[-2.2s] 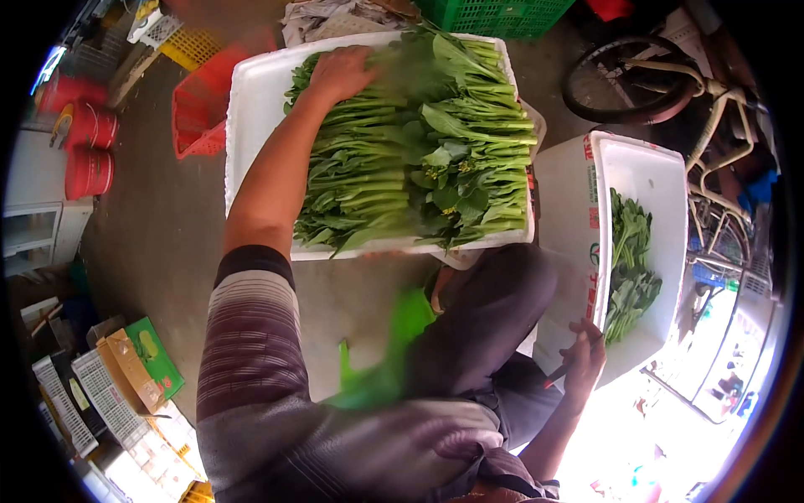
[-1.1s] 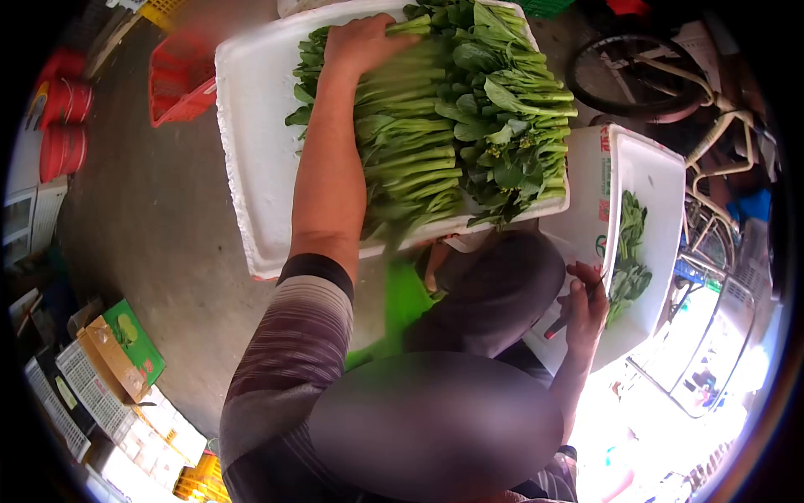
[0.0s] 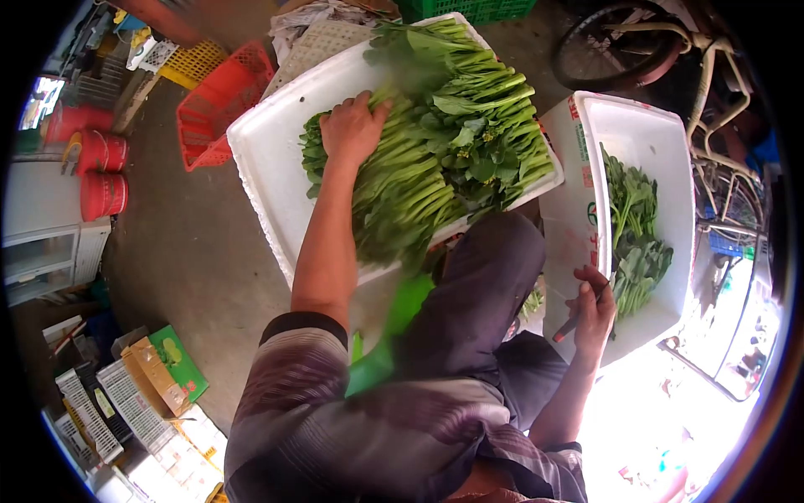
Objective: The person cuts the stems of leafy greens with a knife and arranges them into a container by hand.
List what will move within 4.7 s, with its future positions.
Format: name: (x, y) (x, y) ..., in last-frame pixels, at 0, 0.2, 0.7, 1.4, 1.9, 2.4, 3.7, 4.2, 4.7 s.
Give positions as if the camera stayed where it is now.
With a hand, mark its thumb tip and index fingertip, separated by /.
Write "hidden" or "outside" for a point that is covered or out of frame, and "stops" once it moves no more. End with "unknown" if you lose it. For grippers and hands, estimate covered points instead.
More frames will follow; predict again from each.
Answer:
small knife with red-tipped handle: (572, 322) (570, 322) (574, 329) (571, 361) (570, 376) (569, 374) (576, 353) (567, 334) (566, 333)
left hand: (387, 103)/(367, 100) (391, 106)/(370, 103) (393, 106)/(368, 96) (415, 146)/(373, 105) (434, 186)/(397, 132) (473, 240)/(477, 221) (486, 21)/(463, 14) (473, 30)/(455, 31) (481, 41)/(462, 48)
right hand: (586, 281)/(587, 270) (581, 283)/(583, 272) (586, 292)/(587, 280) (583, 318)/(581, 304) (590, 339)/(588, 324) (588, 338)/(586, 324) (587, 319)/(583, 311) (574, 305)/(571, 298) (573, 302)/(570, 297)

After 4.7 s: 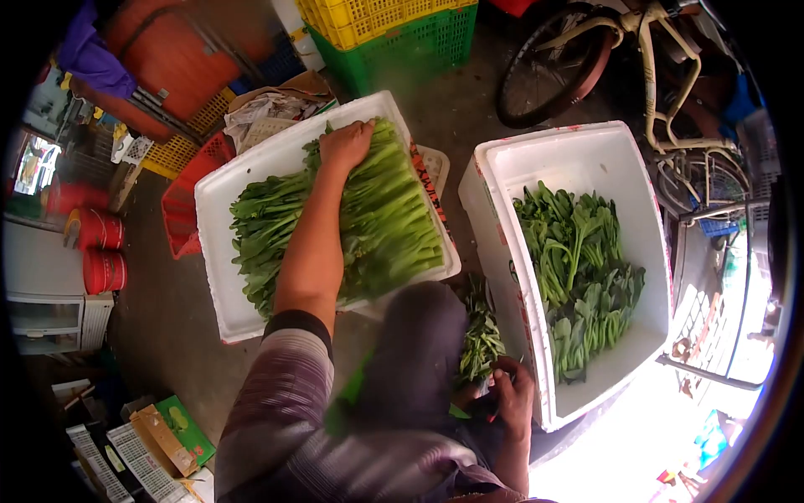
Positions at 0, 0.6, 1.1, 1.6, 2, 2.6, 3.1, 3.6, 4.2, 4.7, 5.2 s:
small knife with red-tipped handle: (495, 400) (498, 406) (492, 412) (507, 435) hidden hidden hidden (518, 437) hidden hidden hidden
thin leafy green stalk: hidden hidden hidden hidden hidden (550, 268) (574, 353) (530, 358) (527, 377) hidden hidden
left hand: (371, 122)/(362, 131) (380, 127)/(364, 119) (405, 206)/(381, 169) (453, 259)/(446, 222) (523, 351)/(526, 328) (496, 356)/(500, 338) (544, 370)/(551, 352) (525, 392)/(528, 379) (511, 400)/(513, 388) (480, 411)/(475, 405) (482, 389)/(482, 383)
right hand: (498, 369)/(499, 362) (498, 378)/(502, 369) (492, 382)/(493, 373) (521, 408)/(497, 401) (493, 428)/(494, 422) (541, 289)/(547, 287) (570, 390)/(577, 381) (526, 414)/(527, 408) (510, 422)/(514, 416) (506, 433)/(514, 423) (539, 286)/(543, 284)

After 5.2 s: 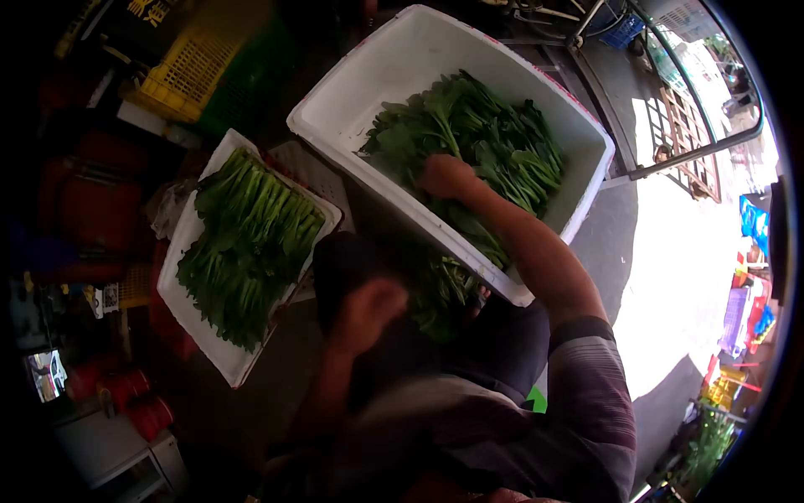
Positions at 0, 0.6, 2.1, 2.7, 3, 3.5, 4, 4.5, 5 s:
small knife with red-tipped handle: hidden (458, 181) hidden (456, 326) (456, 330) (456, 332) (456, 328) (466, 323) (485, 320)
choy sum stalk with narrow leaves: (408, 153) (405, 161) (399, 255) (416, 286) (414, 289) (407, 298) (405, 301) (404, 288) (400, 278)
long green leaf: hidden hidden (404, 235) (434, 257) (439, 260) (435, 263) (432, 269) (473, 259) (487, 257)
left hand: (399, 298)/(402, 294) (395, 239)/(400, 235) (397, 274)/(405, 261) (422, 295)/(423, 287) (421, 298)/(424, 295) (407, 301)/(413, 294) (406, 311)/(411, 298) (399, 280)/(406, 278) (393, 270)/(402, 274)
right hand: (422, 182)/(430, 178) (438, 188)/(447, 181) (453, 325)/(455, 302) (437, 312)/(433, 314) (438, 311)/(433, 315) (437, 314)/(432, 320) (439, 313)/(434, 324) (448, 299)/(445, 307) (468, 312)/(477, 312)

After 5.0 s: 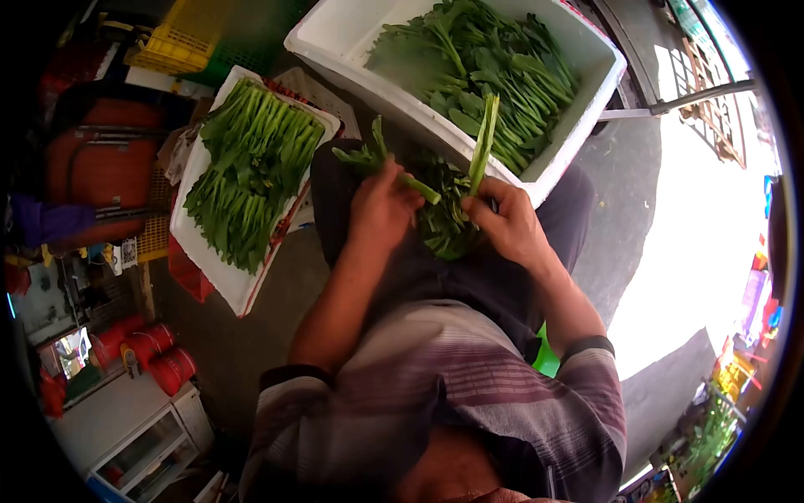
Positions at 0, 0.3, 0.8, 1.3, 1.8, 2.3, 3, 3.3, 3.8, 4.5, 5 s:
small knife with red-tipped handle: (485, 216) (478, 213) (467, 207) (453, 200) (453, 194) (464, 195) (466, 54) (504, 84) (511, 48) (517, 160) (453, 177)
choy sum stalk with narrow leaves: (392, 171) (399, 168) (404, 175) (405, 177) (402, 178) (399, 175) (401, 166) (381, 179) (367, 155) (366, 145) (342, 151)
choy sum stalk with broad leaves: (447, 48) (447, 48) (447, 48) (447, 48) (447, 48) (447, 48) (447, 48) (443, 33) (440, 35) (400, 148) (378, 156)
left hand: (384, 161)/(395, 168) (391, 158)/(401, 163) (404, 165)/(413, 163) (404, 168)/(416, 162) (399, 167)/(410, 170) (392, 164)/(406, 166) (419, 171)/(424, 168) (407, 177)/(406, 177) (393, 150)/(399, 154) (364, 92)/(385, 85) (335, 106)/(361, 98)
right hand: (465, 204)/(477, 209) (467, 222)/(472, 184) (446, 214)/(454, 178) (448, 210)/(451, 179) (458, 203)/(452, 175) (455, 205)/(455, 182) (455, 61)/(465, 65) (458, 66)/(466, 68) (482, 33)/(489, 34) (481, 134)/(479, 130) (444, 197)/(453, 175)

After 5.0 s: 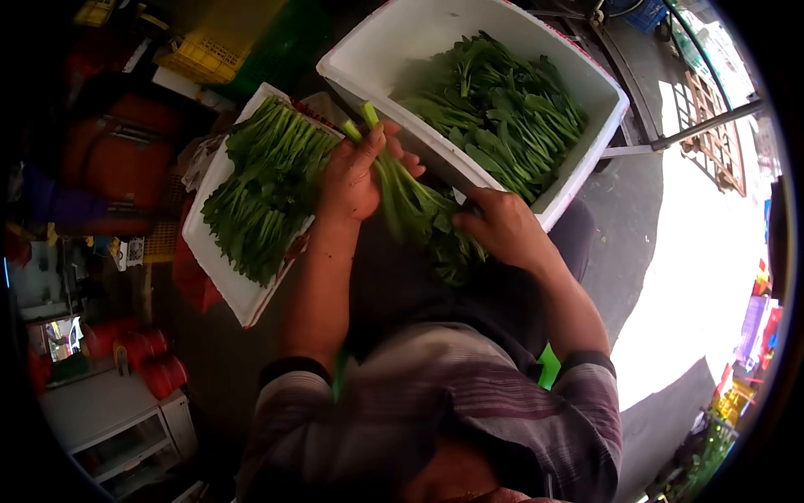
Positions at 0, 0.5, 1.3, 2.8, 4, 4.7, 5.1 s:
small knife with red-tipped handle: (470, 205) (450, 208) (454, 218) (462, 266) (466, 270) hidden hidden
choy sum stalk with narrow leaves: (374, 174) (420, 212) (425, 226) (200, 224) hidden hidden hidden
choy sum stalk with broad leaves: (402, 182) (438, 226) (443, 235) (204, 214) hidden hidden hidden
thick choy sum stalk: hidden hidden hidden hidden hidden (447, 85) (454, 66)
left hand: (372, 132)/(395, 128) (443, 208)/(448, 199) (445, 224)/(445, 216) (217, 196)/(208, 196) (245, 154)/(240, 146) (455, 88)/(467, 85) (470, 71)/(473, 60)
right hand: (461, 223)/(469, 203) (456, 220)/(456, 176) (460, 229)/(455, 197) (438, 227)/(436, 252) (431, 254)/(436, 254) (432, 264)/(432, 250) (438, 246)/(436, 237)

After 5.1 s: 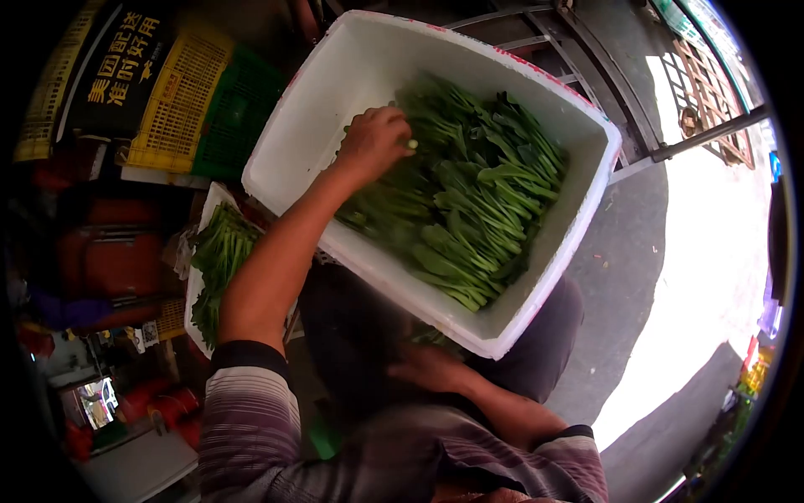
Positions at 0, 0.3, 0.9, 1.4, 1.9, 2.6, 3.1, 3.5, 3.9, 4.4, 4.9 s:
small knife with red-tipped handle: hidden hidden (389, 394) (385, 401) (383, 406) (437, 396) (441, 386) (446, 375) (478, 375) (526, 371) (468, 405)
thick choy sum stalk: (383, 148) (356, 175) (377, 374) (374, 381) (373, 385) (305, 310) (391, 187) (397, 167) (352, 151) (389, 346) (412, 395)
leafy choy sum stalk: hidden hidden hidden hidden hidden hidden hidden hidden (397, 157) (460, 342) (435, 396)
left hand: (405, 148)/(405, 133) (383, 183)/(366, 166) (380, 371)/(374, 372) (375, 377)/(369, 380) (378, 381)/(368, 383) (323, 321)/(307, 298) (400, 193)/(398, 178) (418, 164)/(418, 149) (365, 169)/(362, 155) (403, 346)/(409, 331) (436, 396)/(442, 375)
right hand: (393, 368)/(396, 348) (403, 355)/(400, 348) (387, 405)/(391, 369) (386, 410)/(387, 381) (391, 414)/(380, 389) (413, 401)/(425, 399) (424, 392)/(429, 382) (429, 385)/(428, 376) (437, 394)/(433, 379) (498, 354)/(503, 330) (450, 410)/(453, 385)

